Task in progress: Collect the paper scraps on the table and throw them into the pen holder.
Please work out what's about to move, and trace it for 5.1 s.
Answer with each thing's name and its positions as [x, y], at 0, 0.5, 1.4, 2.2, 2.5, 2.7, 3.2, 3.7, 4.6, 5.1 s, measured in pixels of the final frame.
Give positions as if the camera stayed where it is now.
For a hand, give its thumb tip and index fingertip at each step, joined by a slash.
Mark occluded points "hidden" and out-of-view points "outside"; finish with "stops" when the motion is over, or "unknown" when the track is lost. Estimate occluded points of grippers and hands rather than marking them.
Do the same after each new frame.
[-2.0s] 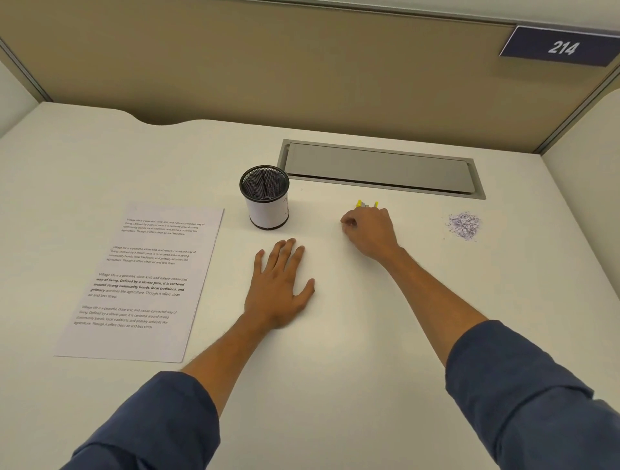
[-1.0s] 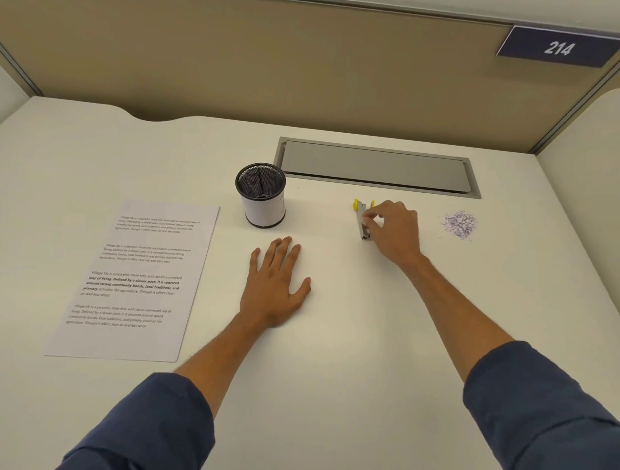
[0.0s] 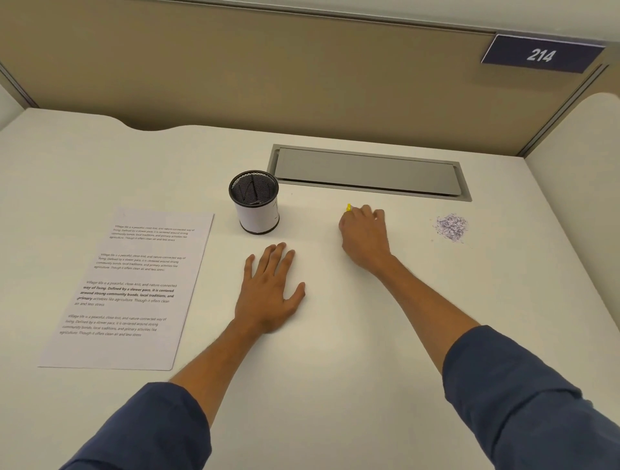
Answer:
left hand: [300, 282]/[291, 250] [300, 282]/[290, 250] [301, 282]/[290, 250] [301, 282]/[290, 250] [300, 282]/[291, 249] [300, 282]/[291, 249] [301, 281]/[290, 249] [302, 283]/[290, 250] [333, 278]/[322, 248] [333, 278]/[323, 248]
right hand: [357, 222]/[353, 221] [390, 220]/[385, 223] [384, 226]/[380, 232] [383, 224]/[380, 224] [326, 181]/[325, 189] [282, 172]/[280, 178] [267, 182]/[257, 176] [311, 187]/[301, 182] [456, 232]/[462, 224] [461, 233]/[459, 238]

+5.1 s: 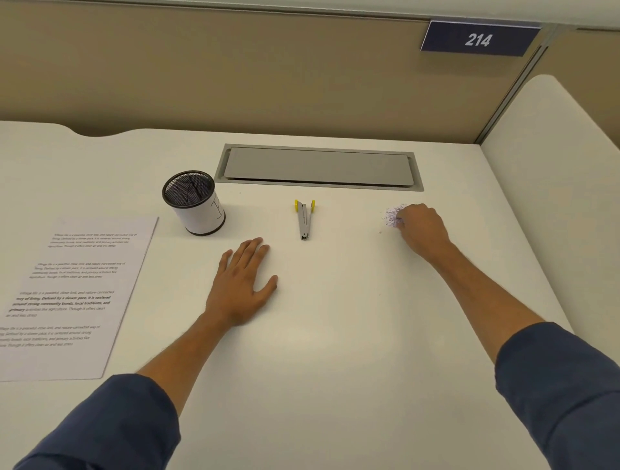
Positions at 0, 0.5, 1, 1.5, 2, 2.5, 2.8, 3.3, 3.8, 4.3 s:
clump of shredded paper scraps: [395, 216] [397, 214] [393, 216] [390, 196] [272, 159] [186, 174] [181, 190] hidden hidden hidden
right hand: [408, 223]/[407, 229] [398, 215]/[406, 219] [410, 219]/[404, 222] [386, 194]/[388, 191] [273, 161]/[272, 159] [181, 174]/[185, 175] [189, 182]/[189, 195] [178, 180]/[182, 184] [167, 179]/[179, 195] [187, 183]/[183, 181]

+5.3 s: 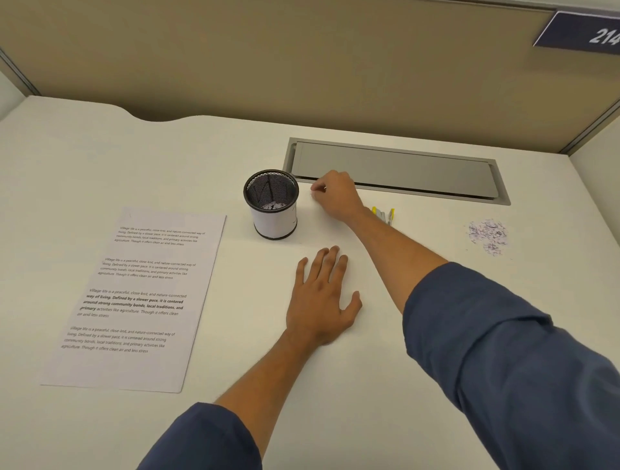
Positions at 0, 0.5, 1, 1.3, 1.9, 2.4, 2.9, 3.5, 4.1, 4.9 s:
clump of shredded paper scraps: hidden hidden hidden hidden hidden hidden hidden [493, 236] [486, 234] [480, 230]
right hand: [317, 191]/[312, 192] [311, 216]/[306, 219] [305, 235]/[302, 240] [312, 235]/[307, 237] [310, 212]/[305, 217] [283, 184]/[279, 186] [357, 202]/[354, 202] [427, 254]/[421, 256] [484, 237]/[484, 231] [489, 234]/[487, 236]

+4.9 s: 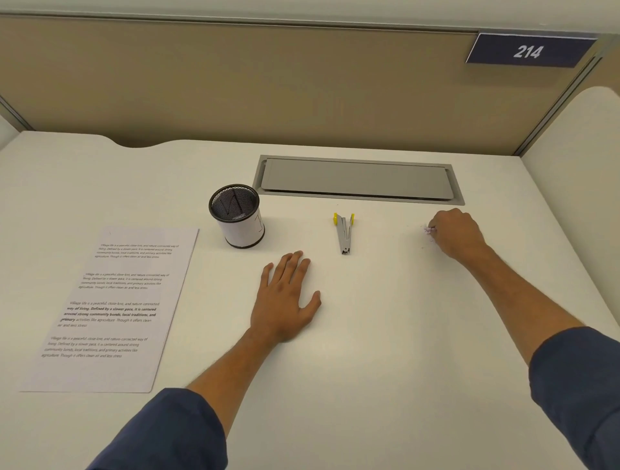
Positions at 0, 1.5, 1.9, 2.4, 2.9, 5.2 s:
clump of shredded paper scraps: [431, 229] [361, 178] [249, 178] [218, 204] hidden hidden
right hand: [441, 232]/[441, 235] [360, 178]/[355, 173] [250, 182]/[250, 180] [234, 191]/[240, 206] [236, 196]/[226, 194] [234, 188]/[233, 195]

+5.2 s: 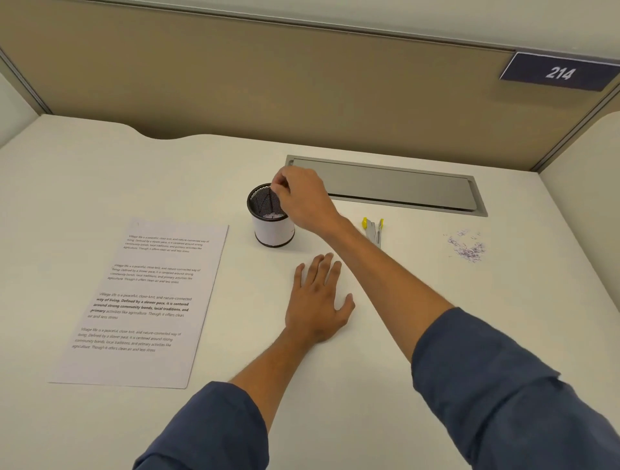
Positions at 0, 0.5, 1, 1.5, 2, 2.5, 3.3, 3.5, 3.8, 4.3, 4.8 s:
small pinch of paper scraps: hidden hidden hidden [476, 252] [476, 252] [467, 248] [477, 230] [455, 209] [363, 189] [275, 196] hidden
right hand: [278, 187]/[275, 194] [280, 194]/[274, 192] [284, 195]/[278, 186] [414, 231]/[412, 224] [466, 261]/[479, 249] [471, 251]/[476, 263] [476, 228]/[473, 225] [451, 211]/[449, 207] [363, 193]/[359, 190] [279, 189]/[279, 202] [282, 196]/[275, 191]

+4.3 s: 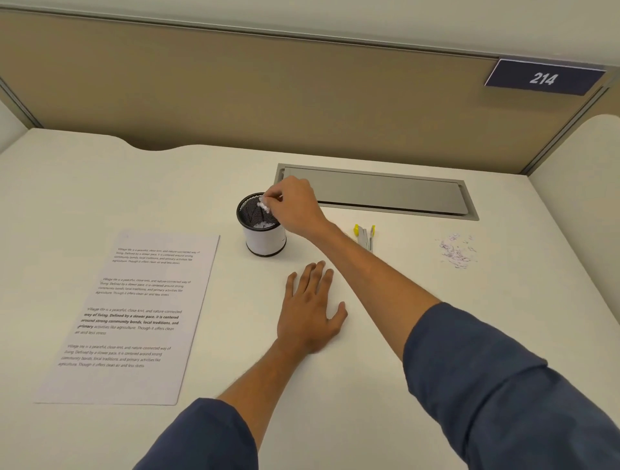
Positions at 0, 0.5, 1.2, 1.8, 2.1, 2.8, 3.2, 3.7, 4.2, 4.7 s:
right hand: [268, 199]/[268, 211] [271, 206]/[264, 201] [267, 198]/[257, 196] [371, 214]/[367, 209] [386, 224]/[380, 227] [366, 215]/[362, 221] [367, 210]/[365, 210] [358, 213]/[354, 210] [304, 204]/[303, 210] [263, 204]/[266, 209]

